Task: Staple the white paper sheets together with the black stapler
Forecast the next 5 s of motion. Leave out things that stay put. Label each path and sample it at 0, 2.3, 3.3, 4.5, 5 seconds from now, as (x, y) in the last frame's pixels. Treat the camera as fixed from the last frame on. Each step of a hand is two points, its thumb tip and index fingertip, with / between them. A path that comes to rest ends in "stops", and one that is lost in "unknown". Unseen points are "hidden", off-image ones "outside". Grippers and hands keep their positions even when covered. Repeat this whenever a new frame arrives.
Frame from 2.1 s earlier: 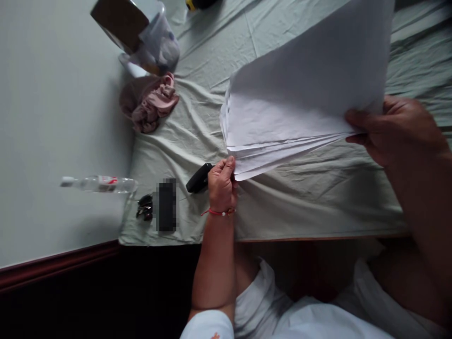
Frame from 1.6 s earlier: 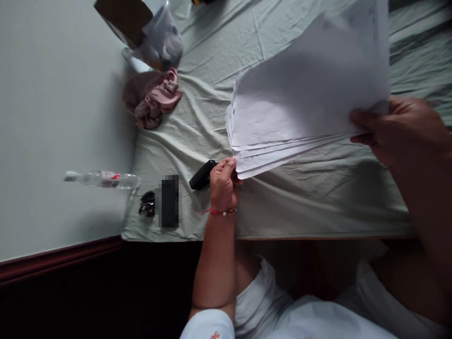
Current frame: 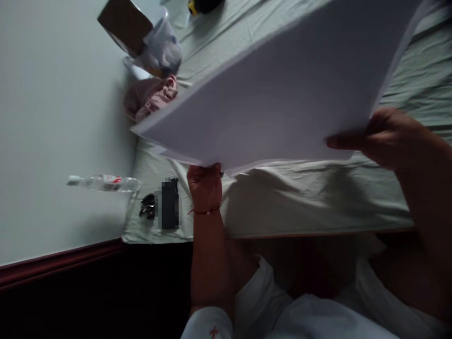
stack of white paper sheets: (286, 102) (266, 136) (268, 127) (276, 136) (262, 128)
left hand: (223, 166)/(208, 161) (227, 182)/(219, 177) (230, 171)/(226, 162) (228, 178)/(223, 169) (230, 172)/(226, 159)
right hand: (334, 144)/(332, 135) (303, 157)/(305, 138) (314, 148)/(314, 145) (313, 155)/(314, 135) (318, 145)/(311, 135)

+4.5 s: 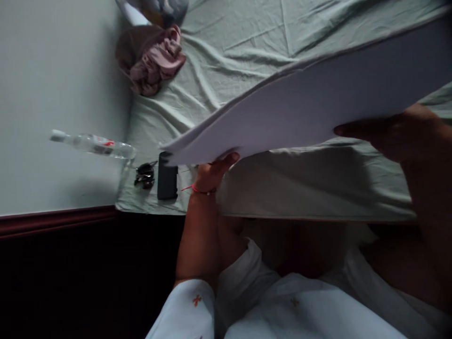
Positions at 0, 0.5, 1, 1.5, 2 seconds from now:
stack of white paper sheets: (300, 108) (286, 96) (300, 93) (297, 100) (296, 106)
black stapler: (202, 153) (202, 153) (210, 149) (216, 147) (220, 149)
left hand: (236, 153)/(230, 143) (241, 144)/(236, 132) (216, 135)/(225, 149) (208, 135)/(213, 147) (217, 137)/(217, 151)
right hand: (341, 133)/(345, 111) (348, 123)/(341, 111) (357, 112)/(354, 104) (341, 119)/(339, 113) (339, 124)/(335, 119)

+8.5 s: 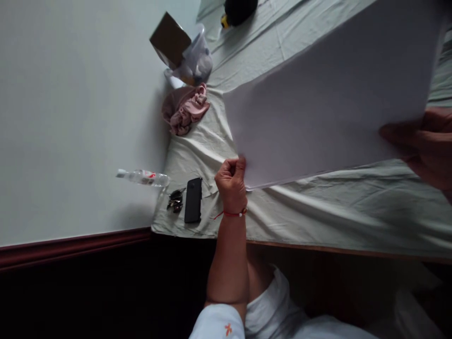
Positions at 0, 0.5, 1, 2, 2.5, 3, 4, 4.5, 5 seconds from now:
stack of white paper sheets: (325, 108) (326, 100) (320, 99) (318, 97) (324, 140) (329, 186) (312, 140) (309, 128) (312, 121)
left hand: (245, 155)/(243, 164) (245, 154)/(244, 163) (239, 151)/(238, 165) (245, 158)/(236, 155) unknown

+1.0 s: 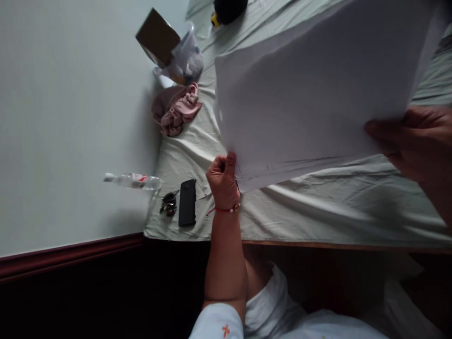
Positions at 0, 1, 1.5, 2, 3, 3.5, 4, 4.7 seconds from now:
stack of white paper sheets: (311, 99) (310, 97) (316, 140) (322, 184) (304, 139) (302, 127) (304, 121) (312, 129)
left hand: (233, 152)/(232, 166) (239, 158)/(230, 155) unknown

